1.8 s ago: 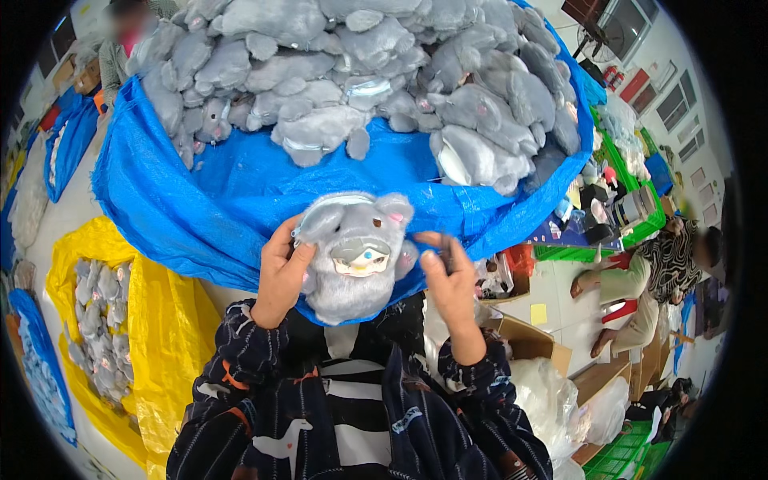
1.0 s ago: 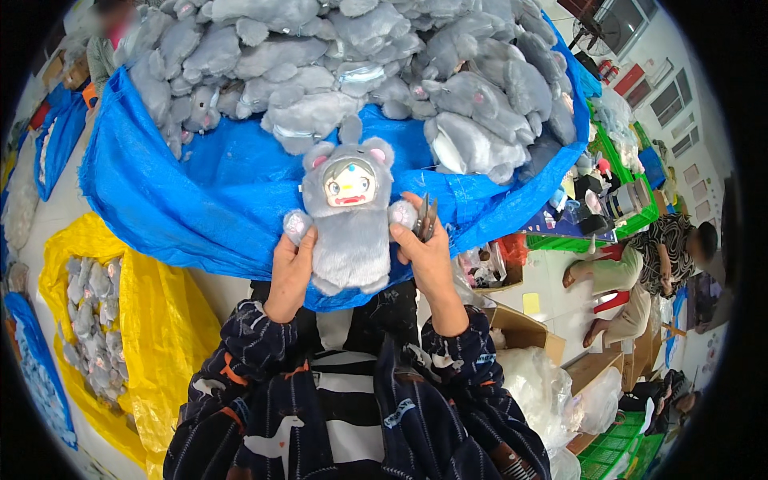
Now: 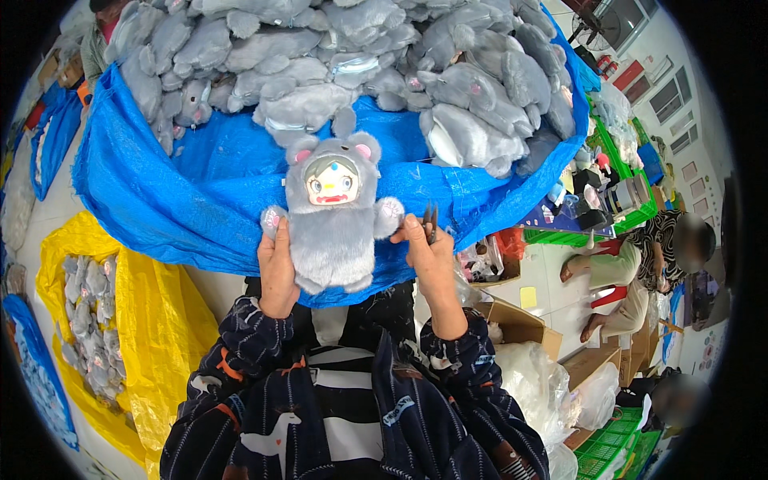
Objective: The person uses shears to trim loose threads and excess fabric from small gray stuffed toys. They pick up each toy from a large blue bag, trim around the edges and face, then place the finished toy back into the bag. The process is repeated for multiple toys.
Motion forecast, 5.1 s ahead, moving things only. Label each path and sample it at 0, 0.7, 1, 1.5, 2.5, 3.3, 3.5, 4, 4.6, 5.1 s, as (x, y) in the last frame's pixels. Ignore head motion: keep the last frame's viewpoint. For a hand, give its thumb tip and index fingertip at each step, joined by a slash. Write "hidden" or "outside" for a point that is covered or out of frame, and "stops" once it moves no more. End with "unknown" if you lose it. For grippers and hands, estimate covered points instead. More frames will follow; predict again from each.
gray plush toy: (332, 215) (336, 209) (339, 208) (331, 203) (339, 214) (343, 201) (342, 210) stops
small metal thread shears: (430, 224) (397, 245) (404, 251) (337, 215) (312, 214) (320, 222) (405, 177) (418, 220) (429, 262) (352, 233)
left hand: (283, 223)/(293, 212) (281, 218)/(298, 204) (294, 224)/(301, 209) (307, 225)/(316, 216) (318, 228)/(319, 224) (313, 221)/(321, 216) (303, 212)/(318, 206) (299, 230)/(303, 208) (279, 223)/(296, 207) (296, 229)/(303, 208)
right hand: (409, 218)/(400, 231) (366, 252)/(370, 250) (384, 243)/(393, 228) (333, 223)/(336, 191) (330, 222)/(316, 195) (308, 215)/(316, 206) (377, 185)/(372, 194) (407, 305)/(407, 292) (400, 261)/(396, 251) (340, 242)/(348, 219)

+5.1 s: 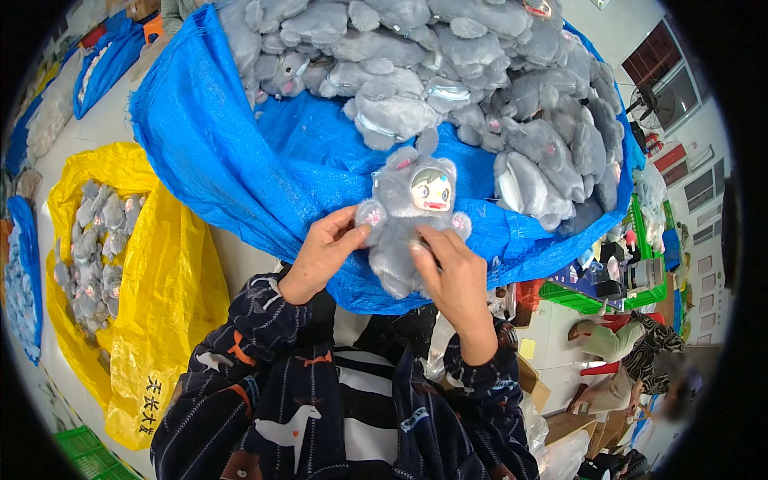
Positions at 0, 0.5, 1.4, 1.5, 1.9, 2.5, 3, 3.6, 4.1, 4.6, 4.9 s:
gray plush toy: (410, 221) (410, 219) (408, 226) (405, 226) (392, 217) (390, 225) (393, 230) (399, 214) (395, 230) (397, 261) (403, 267)
small metal thread shears: (424, 246) (396, 222) (496, 301) (484, 302) (440, 262) (446, 274) (459, 252) (434, 286) (438, 306) (472, 290) (500, 268)
left hand: (367, 227)/(376, 210) (364, 225)/(374, 211) (373, 251)/(366, 225) (373, 237)/(366, 221) (345, 220)/(354, 211) (371, 257)/(377, 237) (379, 269)/(388, 248) (386, 248)/(393, 248) (381, 258)/(382, 233) (371, 288)/(377, 243) (365, 278)/(374, 244)
right hand: (411, 251)/(422, 232) (387, 229)/(403, 217) (472, 300)/(467, 293) (463, 298)/(456, 293) (415, 267)/(414, 259) (423, 274)/(425, 270) (443, 241)/(441, 230) (422, 280)/(431, 283) (425, 309)/(429, 290) (442, 278)/(456, 264) (467, 267)/(474, 260)

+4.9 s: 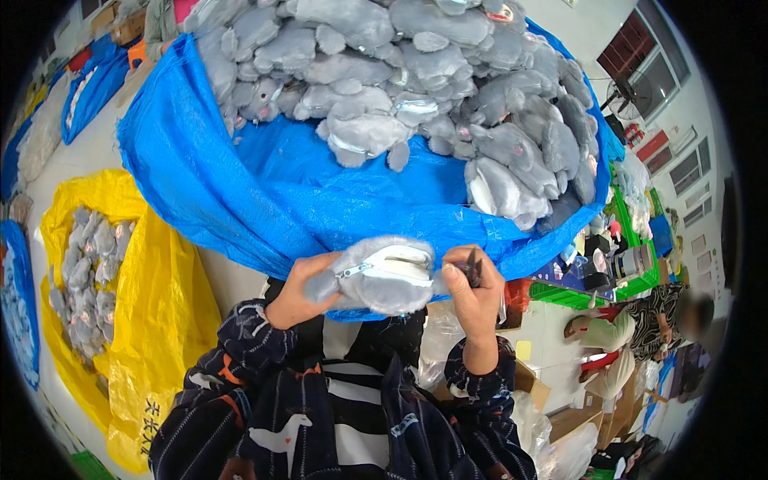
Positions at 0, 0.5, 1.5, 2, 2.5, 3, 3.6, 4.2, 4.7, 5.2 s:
gray plush toy: (378, 276) (369, 282) (394, 291) (116, 220) hidden hidden hidden hidden hidden hidden
gray plush toy: (506, 193) (506, 193) (506, 193) (506, 193) (490, 188) (348, 219) (351, 229) (359, 220) (393, 219) (390, 214)
small metal thread shears: (472, 269) (385, 301) (461, 231) (430, 276) (502, 185) (370, 243) (380, 256) (389, 263) (431, 278) (420, 250)
left hand: (343, 289)/(349, 256) (359, 301)/(367, 269) (360, 309)/(369, 276) (94, 268)/(99, 219) (246, 246)/(256, 237) (328, 254)/(332, 227) (337, 245)/(340, 248) (339, 253)/(359, 231) (344, 206)/(369, 183) (368, 264)/(377, 249)
right hand: (439, 270)/(446, 264) (388, 293)/(381, 269) (445, 239)/(438, 247) (408, 255)/(414, 245) (494, 189)/(505, 178) (367, 254)/(365, 230) (369, 264)/(366, 249) (373, 266)/(381, 252) (417, 266)/(420, 241) (401, 244)/(409, 247)

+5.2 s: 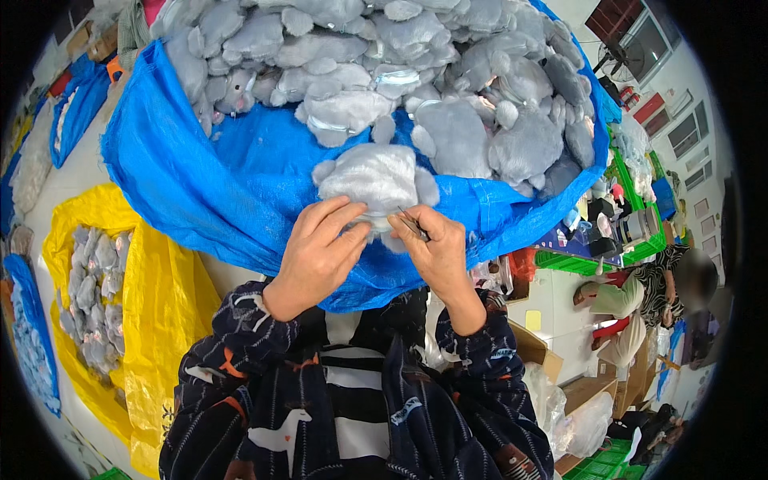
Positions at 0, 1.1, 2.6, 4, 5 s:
gray plush toy: (376, 192) (384, 181) (380, 179) (405, 193) (387, 219)
small metal thread shears: (413, 227) (406, 220) (422, 237) (395, 245) (462, 215)
left hand: (359, 246)/(366, 229) (368, 217)/(372, 206) (335, 218)/(336, 202) (375, 218)/(397, 192) (365, 256)/(386, 243)
right hand: (392, 222)/(400, 224) (418, 235)/(419, 212) (422, 231)/(421, 218) (410, 248)/(403, 221) (444, 212)/(448, 212)

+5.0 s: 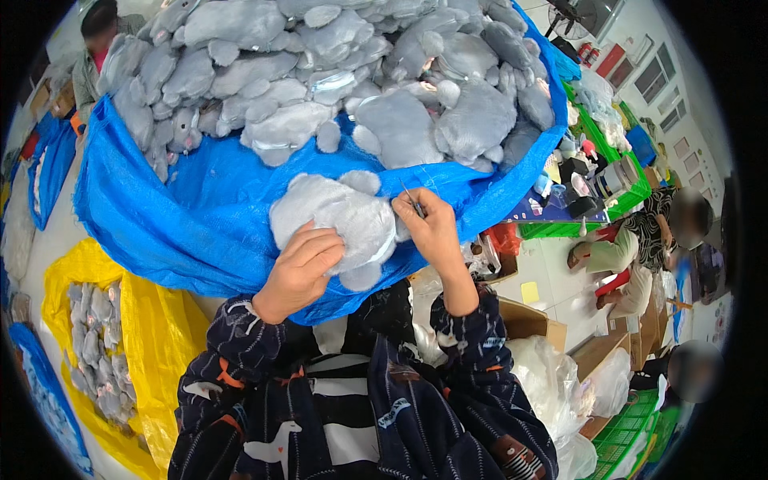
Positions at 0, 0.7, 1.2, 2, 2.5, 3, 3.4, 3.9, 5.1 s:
gray plush toy: (338, 226) (315, 218) (320, 225) (325, 240) (328, 241) (331, 237) (335, 237) (332, 235) (340, 230)
small metal thread shears: (415, 205) (389, 210) (407, 214) (360, 222) (342, 218) (391, 227) (380, 234) (380, 232) (368, 226)
left hand: (325, 265)/(341, 250) (279, 216)/(270, 178) (285, 205)/(287, 191) (302, 219)/(311, 208) (306, 220)/(317, 210) (294, 210)/(305, 204) (299, 213)/(309, 205) (298, 208)/(307, 202) (303, 191)/(313, 188)
right hand: (396, 207)/(401, 205) (360, 213)/(366, 199) (366, 216)/(372, 183) (370, 235)/(364, 202) (357, 233)/(352, 209) (389, 242)/(391, 208) (377, 240)/(381, 206) (362, 234)/(364, 205) (368, 237)/(367, 204)

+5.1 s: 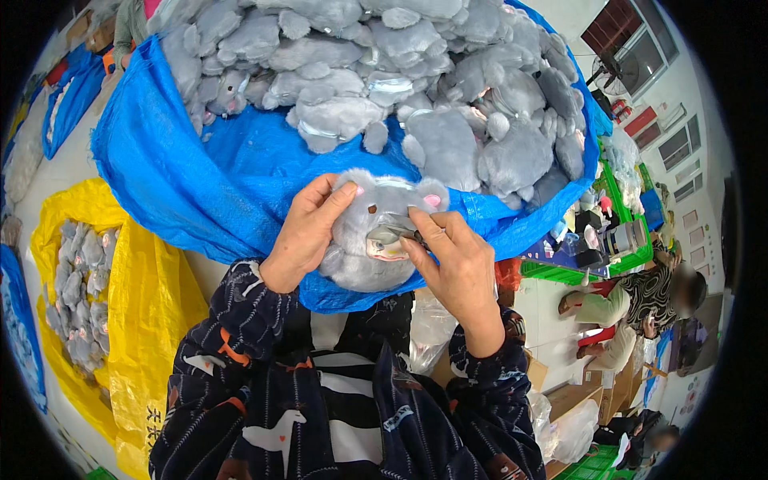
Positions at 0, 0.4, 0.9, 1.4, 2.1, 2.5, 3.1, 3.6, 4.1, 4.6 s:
gray plush toy: (377, 233) (376, 233) (378, 233) (379, 234) (386, 236) (376, 239) (350, 222) (353, 218) (355, 225) (362, 225)
small metal thread shears: (409, 235) (409, 231) (389, 233) (402, 240) (412, 279) (389, 235) (410, 246) (343, 228) (337, 221) (323, 226)
left hand: (351, 186)/(359, 185) (354, 190)/(362, 188) (358, 192)/(366, 189) (362, 191)/(367, 190) (352, 187)/(360, 187) (354, 194)/(360, 194) (294, 208)/(286, 183) (307, 223)/(315, 204) (318, 233)/(329, 217) (318, 232)/(327, 214)
right hand: (406, 246)/(414, 215) (413, 240)/(418, 213) (405, 247)/(401, 217) (398, 241)/(401, 221) (396, 283)/(387, 257) (389, 241)/(397, 224) (388, 246)/(387, 238) (343, 237)/(351, 209) (337, 231)/(342, 202) (324, 228)/(327, 209)

